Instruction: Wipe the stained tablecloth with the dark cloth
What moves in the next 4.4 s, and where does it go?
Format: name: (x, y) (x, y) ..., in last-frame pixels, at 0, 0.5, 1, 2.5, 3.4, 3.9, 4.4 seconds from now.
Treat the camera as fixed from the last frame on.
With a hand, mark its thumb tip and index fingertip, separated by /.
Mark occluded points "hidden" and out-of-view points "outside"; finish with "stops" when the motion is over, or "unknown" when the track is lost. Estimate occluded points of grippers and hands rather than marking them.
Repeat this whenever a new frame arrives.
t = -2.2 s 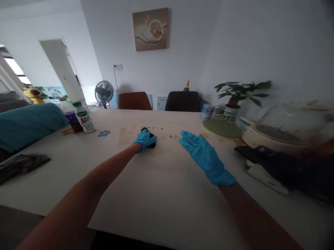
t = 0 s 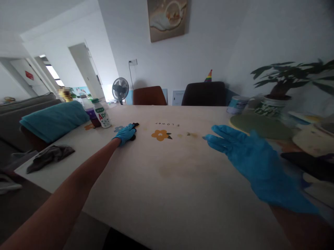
dark wiping cloth: (133, 131) (156, 128) (187, 134) (156, 130) (174, 148) (172, 135) (146, 128)
left hand: (134, 129)/(134, 124) (156, 128)/(158, 123) (185, 137)/(192, 130) (159, 130)/(159, 125) (195, 177)/(193, 155) (197, 140)/(191, 135) (162, 130)/(156, 129)
right hand: (252, 124)/(223, 127) (270, 118)/(238, 122) (288, 120)/(257, 120) (269, 124)/(240, 125) (256, 123)/(231, 126) (262, 123)/(232, 126) (254, 125)/(232, 128)

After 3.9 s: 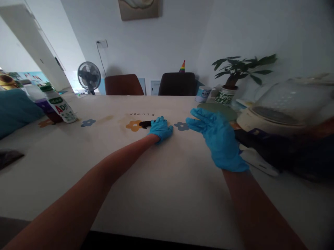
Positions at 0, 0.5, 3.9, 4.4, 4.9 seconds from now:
dark wiping cloth: (148, 124) (120, 119) (179, 132) (143, 123) (136, 115)
left hand: (171, 127)/(166, 123) (138, 120)/(132, 120) (192, 147)/(191, 142) (143, 129)/(146, 127) (142, 121)/(143, 124)

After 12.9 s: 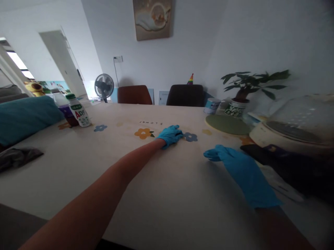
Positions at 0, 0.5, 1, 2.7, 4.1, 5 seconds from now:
dark wiping cloth: (176, 135) (162, 122) (147, 125) hidden hidden (161, 127)
left hand: (180, 135)/(181, 135) (166, 122)/(163, 122) (152, 128)/(148, 126) (182, 141)/(187, 137) unknown
right hand: (214, 161)/(206, 157) (216, 157)/(207, 157) (211, 161)/(205, 157) (212, 163)/(203, 157) (209, 147)/(204, 156) (213, 147)/(207, 156)

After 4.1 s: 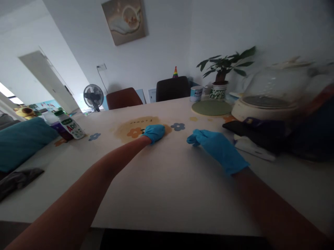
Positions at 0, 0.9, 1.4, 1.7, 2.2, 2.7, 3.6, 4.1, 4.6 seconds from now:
dark wiping cloth: hidden (148, 123) (179, 150) (183, 148) (185, 123) (179, 114) (212, 171) (205, 126) (170, 112)
right hand: (193, 131)/(190, 141) (196, 131)/(191, 140) (210, 120)/(203, 130) (214, 117)/(204, 126) (219, 111)/(211, 123) (219, 113)/(212, 124) (249, 106)/(234, 117) (252, 107)/(237, 115) (230, 113)/(218, 122)

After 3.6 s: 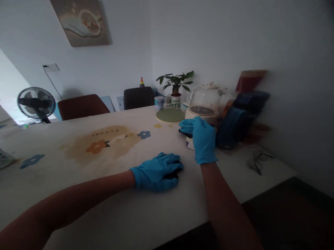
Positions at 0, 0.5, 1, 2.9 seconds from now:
dark wiping cloth: (174, 172) (168, 131) (137, 119) (170, 154)
left hand: (177, 183)/(185, 170) (172, 134)/(170, 131) (143, 117)/(139, 119) unknown
right hand: (191, 115)/(183, 123) (192, 115)/(185, 122) (179, 120)/(173, 128) (169, 157)/(163, 149)

